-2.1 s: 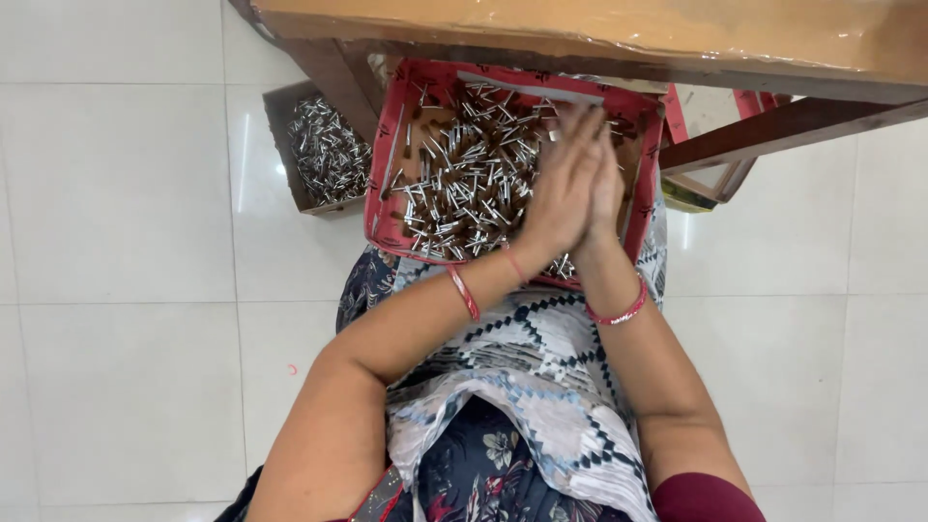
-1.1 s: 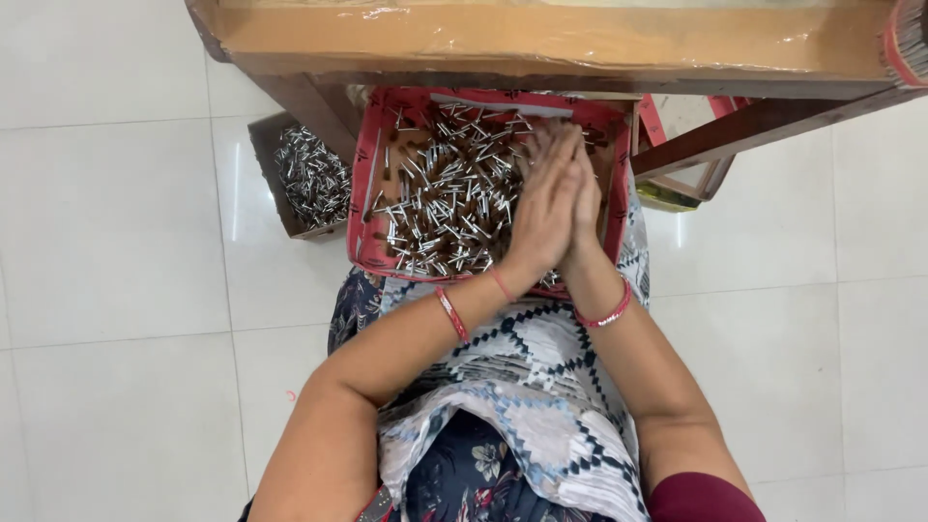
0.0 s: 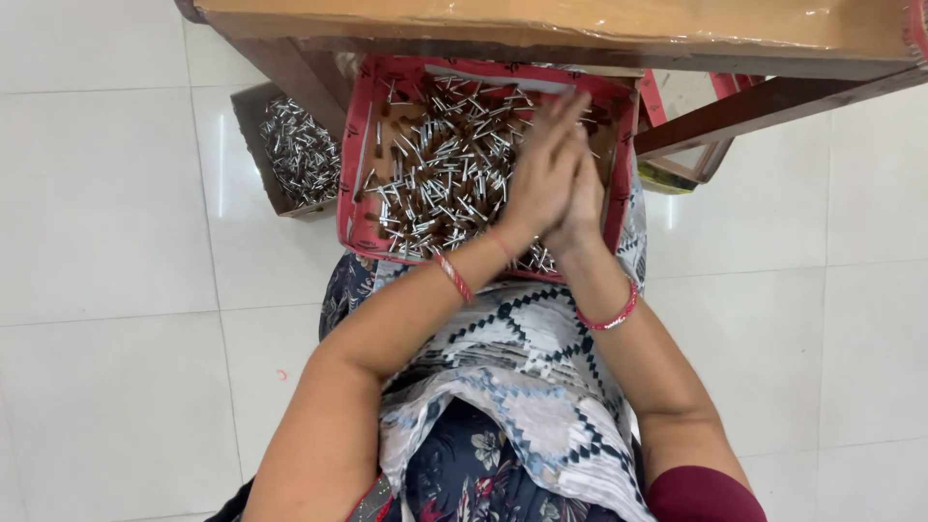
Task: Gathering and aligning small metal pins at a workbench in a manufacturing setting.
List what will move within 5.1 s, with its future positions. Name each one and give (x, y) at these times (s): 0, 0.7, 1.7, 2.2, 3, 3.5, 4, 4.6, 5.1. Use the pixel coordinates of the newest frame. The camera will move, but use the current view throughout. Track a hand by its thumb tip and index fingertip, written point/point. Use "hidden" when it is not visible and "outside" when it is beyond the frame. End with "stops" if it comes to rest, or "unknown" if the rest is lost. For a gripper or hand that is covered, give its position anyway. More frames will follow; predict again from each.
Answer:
heap of brown-tipped metal pins: (454, 171) (456, 156) (457, 169) (455, 168) (463, 163) (463, 158) (459, 163) (493, 162) (494, 180)
left hand: (579, 137)/(585, 98) (578, 122)/(586, 80) (560, 110)/(573, 77) (528, 141)/(531, 93) (517, 122)/(515, 80) (516, 101)/(521, 61) (543, 132)/(544, 83) (515, 233)/(519, 201) (463, 242)/(471, 232)
right hand: (586, 137)/(561, 110) (582, 126)/(548, 109) (600, 120)/(566, 85) (592, 106)/(545, 86) (538, 110)/(514, 83) (548, 104)/(520, 75) (562, 91)/(501, 78) (533, 294)/(534, 275) (543, 264)/(540, 243)

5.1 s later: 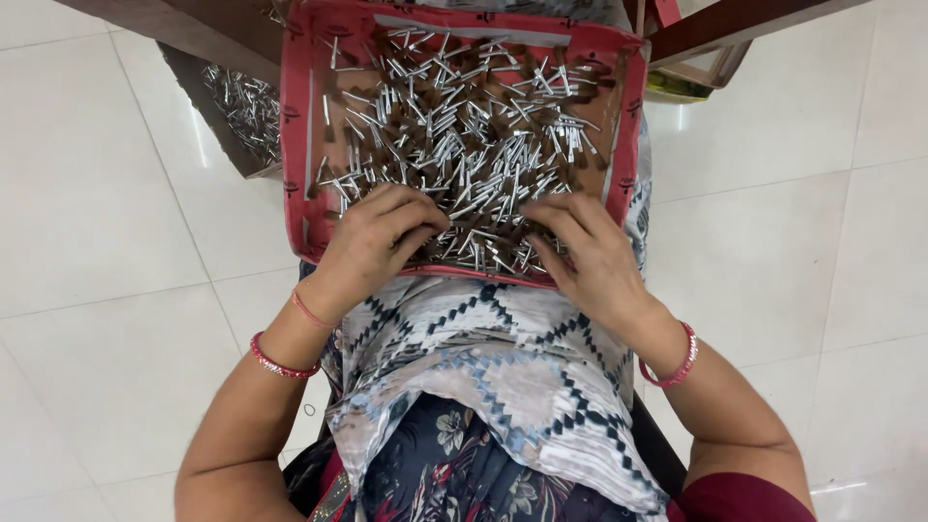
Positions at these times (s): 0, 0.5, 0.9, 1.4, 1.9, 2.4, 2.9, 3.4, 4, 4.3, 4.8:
left hand: (432, 232)/(441, 220) (457, 181)/(461, 164) (477, 205)/(487, 178) (480, 205)/(490, 180) (488, 222)/(487, 214) (485, 225)/(492, 208) (472, 233)/(465, 221) (402, 206)/(420, 199) (448, 159)/(460, 144) (470, 174)/(471, 139) (408, 158)/(414, 136)
right hand: (527, 252)/(523, 227) (542, 226)/(526, 203) (555, 240)/(535, 216) (525, 235)/(529, 202) (508, 230)/(513, 216) (514, 232)/(518, 216) (507, 252)/(504, 231) (538, 237)/(533, 219) (524, 253)/(546, 227) (534, 231)/(535, 197) (558, 236)/(538, 218)

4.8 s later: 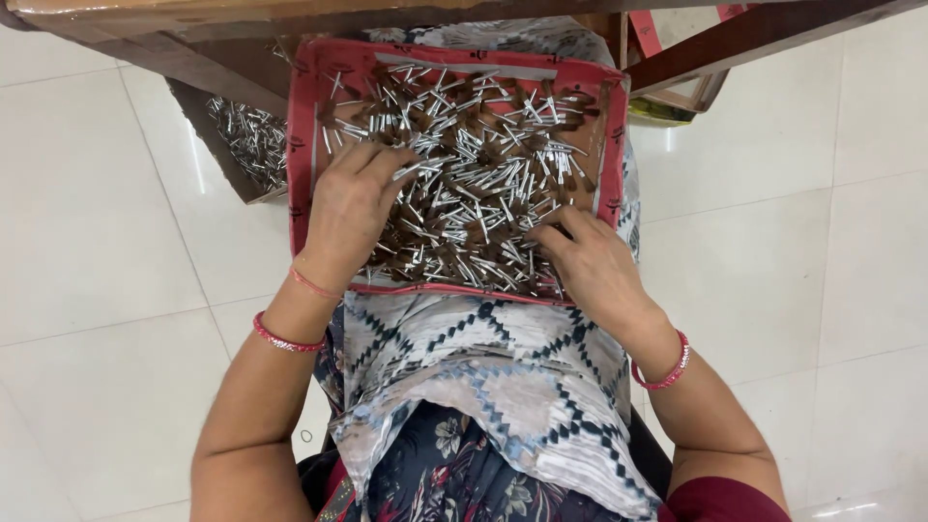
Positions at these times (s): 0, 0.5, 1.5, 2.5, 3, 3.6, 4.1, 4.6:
left hand: (408, 180)/(415, 159) (396, 186)/(387, 139) (492, 209)/(507, 193) (458, 182)/(454, 163) (425, 190)/(423, 174) (433, 183)/(436, 154) (415, 137)/(401, 114) (370, 213)/(376, 197)
right hand: (550, 250)/(531, 234) (542, 236)/(545, 222) (544, 248)/(543, 232) (551, 147)/(541, 128) (549, 180)/(566, 178) (552, 198)/(538, 180) (534, 203)/(562, 213) (582, 188)/(611, 134)

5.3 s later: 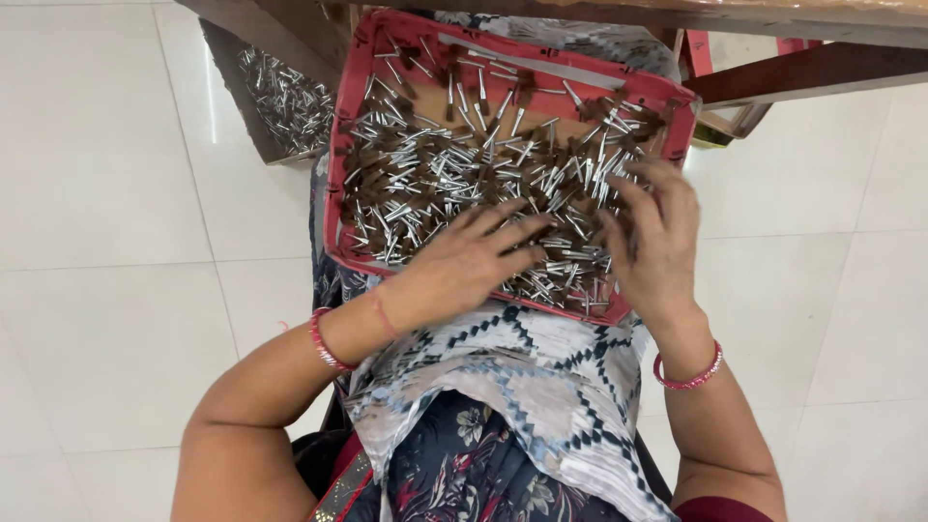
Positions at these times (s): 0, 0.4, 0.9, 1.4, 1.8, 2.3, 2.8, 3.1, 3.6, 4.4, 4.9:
heap of brown-tipped metal pins: (490, 186) (496, 192) (490, 192) (487, 180) (492, 180) (483, 169) (485, 165) (473, 164) (467, 167) (483, 172) (473, 154)
left hand: (495, 266)/(536, 243) (435, 210)/(456, 181) (427, 148)/(417, 118) (417, 246)/(446, 201) (445, 152)/(445, 115) (474, 221)/(486, 198) (422, 215)/(429, 189) (451, 230)/(450, 216) (517, 274)/(526, 240) (513, 213)/(532, 170) (497, 208)/(515, 193)
right hand: (611, 210)/(629, 167) (559, 250)/(550, 230) (573, 233)/(576, 227) (536, 283)/(536, 224) (565, 205)/(555, 183) (579, 194)/(585, 178) (527, 236)/(533, 202) (488, 262)/(492, 221) (593, 224)/(578, 208) (590, 215)/(584, 203) (632, 208)/(653, 171)

